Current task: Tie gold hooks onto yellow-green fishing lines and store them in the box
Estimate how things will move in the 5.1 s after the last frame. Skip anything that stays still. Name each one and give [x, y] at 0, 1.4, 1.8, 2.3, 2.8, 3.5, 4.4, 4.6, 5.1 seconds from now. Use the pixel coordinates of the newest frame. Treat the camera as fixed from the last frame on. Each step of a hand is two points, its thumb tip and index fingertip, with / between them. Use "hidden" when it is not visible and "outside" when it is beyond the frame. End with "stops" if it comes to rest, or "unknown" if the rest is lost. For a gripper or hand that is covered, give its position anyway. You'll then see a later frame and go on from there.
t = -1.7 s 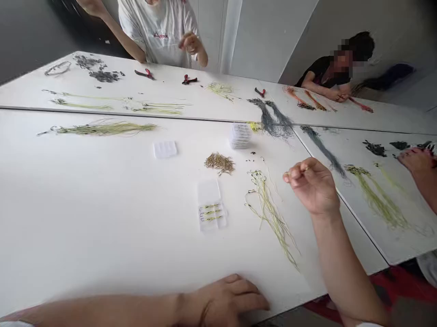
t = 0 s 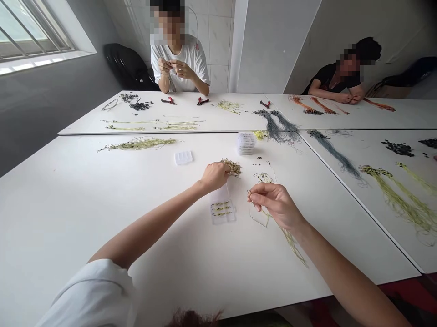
yellow-green fishing line: [251, 212] [249, 209] [248, 209] [253, 210] [256, 216] [256, 219] [248, 225] [249, 225] [256, 222]
small gold hook: hidden [247, 191] [243, 196] [244, 193] [242, 197] [242, 197] [240, 198] stops
left hand: [227, 174]/[227, 180] [247, 191]/[248, 187] [244, 193]/[245, 197] [242, 197]/[243, 203] [241, 198]/[242, 205] [242, 199]/[241, 197] [240, 198]/[240, 204] stops
right hand: [252, 197]/[251, 198] [251, 196]/[249, 198] [247, 201]/[245, 204] [248, 195]/[247, 199] [246, 197]/[245, 201] [244, 201]/[242, 202] [242, 206]/[239, 204] [243, 204]/[238, 203] [241, 207]/[237, 207]

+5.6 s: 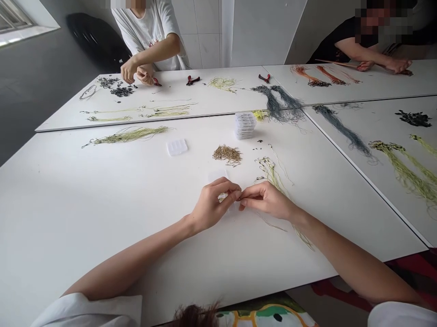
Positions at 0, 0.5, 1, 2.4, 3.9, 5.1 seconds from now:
yellow-green fishing line: [260, 216] [256, 212] [252, 207] [239, 195] [239, 192] [241, 192]
small gold hook: [240, 195] [238, 194] [240, 195] [232, 186] [236, 191] [238, 191]
left hand: [238, 193]/[242, 197] [236, 188]/[237, 194] [236, 191]/[240, 187] [229, 186]/[230, 191] [234, 193]/[235, 200] [237, 194]/[237, 190]
right hand: [242, 202]/[238, 207] [242, 201]/[237, 205] [244, 199]/[240, 204] [239, 198]/[242, 203] [245, 199]/[248, 201] [248, 193]/[248, 196]

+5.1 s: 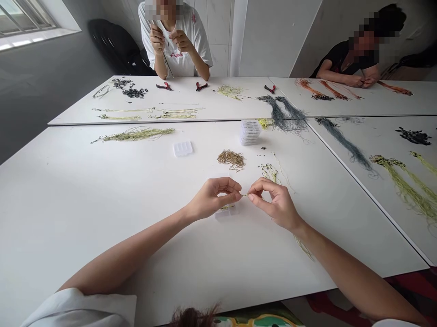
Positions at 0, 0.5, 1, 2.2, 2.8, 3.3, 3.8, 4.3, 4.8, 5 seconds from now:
yellow-green fishing line: [245, 195] [244, 209] [242, 211] [243, 210] [244, 201] [244, 198] [245, 194] [245, 193] [248, 192] [249, 191]
small gold hook: [242, 194] [243, 208] [242, 210] [243, 209] [244, 202] [244, 199] [245, 194] stops
left hand: [242, 197]/[241, 193] [238, 208]/[249, 208] [240, 210]/[245, 213] [242, 209]/[249, 212] [241, 206]/[245, 204] [245, 197]/[245, 203] [243, 196]/[245, 199] [245, 198]/[249, 202] [244, 194]/[244, 197] [246, 197]/[252, 200]
right hand: [252, 196]/[252, 200] [245, 216]/[245, 216] [243, 215]/[242, 216] [244, 215]/[243, 215] [248, 204]/[247, 206] [248, 202]/[246, 204] [246, 199]/[246, 202] [245, 201]/[246, 203] [250, 199]/[252, 202] [251, 194]/[253, 199]

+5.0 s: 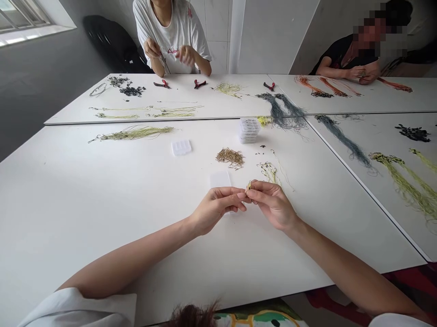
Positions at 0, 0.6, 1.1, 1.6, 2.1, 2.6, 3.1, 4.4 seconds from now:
left hand: [245, 195]/[251, 198] [247, 197]/[252, 203] [246, 196]/[252, 201] [247, 196]/[251, 204] [246, 197]/[248, 207] [245, 195]/[242, 209] [246, 197]/[242, 211] [242, 191]/[244, 196]

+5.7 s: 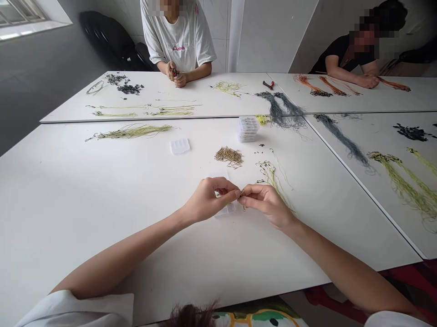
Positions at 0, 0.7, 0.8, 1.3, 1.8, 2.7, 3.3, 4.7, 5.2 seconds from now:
yellow-green fishing line: [242, 194] [241, 196] [242, 194] [246, 188] [246, 187] [245, 188] [245, 188] [240, 201] [241, 206]
small gold hook: [240, 194] [240, 196] [241, 194] [246, 193] [245, 192] [244, 192] [243, 192] [240, 201] [240, 207]
left hand: [241, 192]/[241, 199] [242, 194]/[242, 204] [240, 190]/[241, 199] [246, 197]/[249, 202] [246, 198]/[247, 205] [244, 194]/[244, 206] [245, 195]/[247, 207] [238, 203]/[242, 202] [241, 209]/[249, 211]
right hand: [241, 200]/[239, 202] [242, 202]/[241, 205] [243, 199]/[243, 202] [248, 188]/[249, 190] [247, 189]/[248, 191] [247, 190]/[244, 191] [247, 191]/[245, 193] [243, 205]/[240, 203] [242, 209]/[253, 200]

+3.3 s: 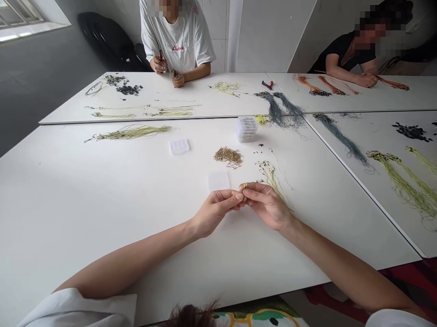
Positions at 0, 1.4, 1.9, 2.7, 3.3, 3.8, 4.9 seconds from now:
yellow-green fishing line: [244, 188] [240, 201] [240, 206] [236, 195] [236, 194] [237, 197] [238, 197]
small gold hook: [242, 193] [239, 201] [239, 207] [234, 195] stops
left hand: [244, 195]/[246, 208] [237, 203]/[242, 203] [240, 209]/[248, 212] [233, 196]/[237, 202] stops
right hand: [246, 191]/[243, 193] [242, 206]/[239, 204] [241, 209]/[252, 201] [238, 204]/[235, 194] [242, 193]/[236, 198] [243, 191]/[240, 199] [242, 194]/[243, 199]

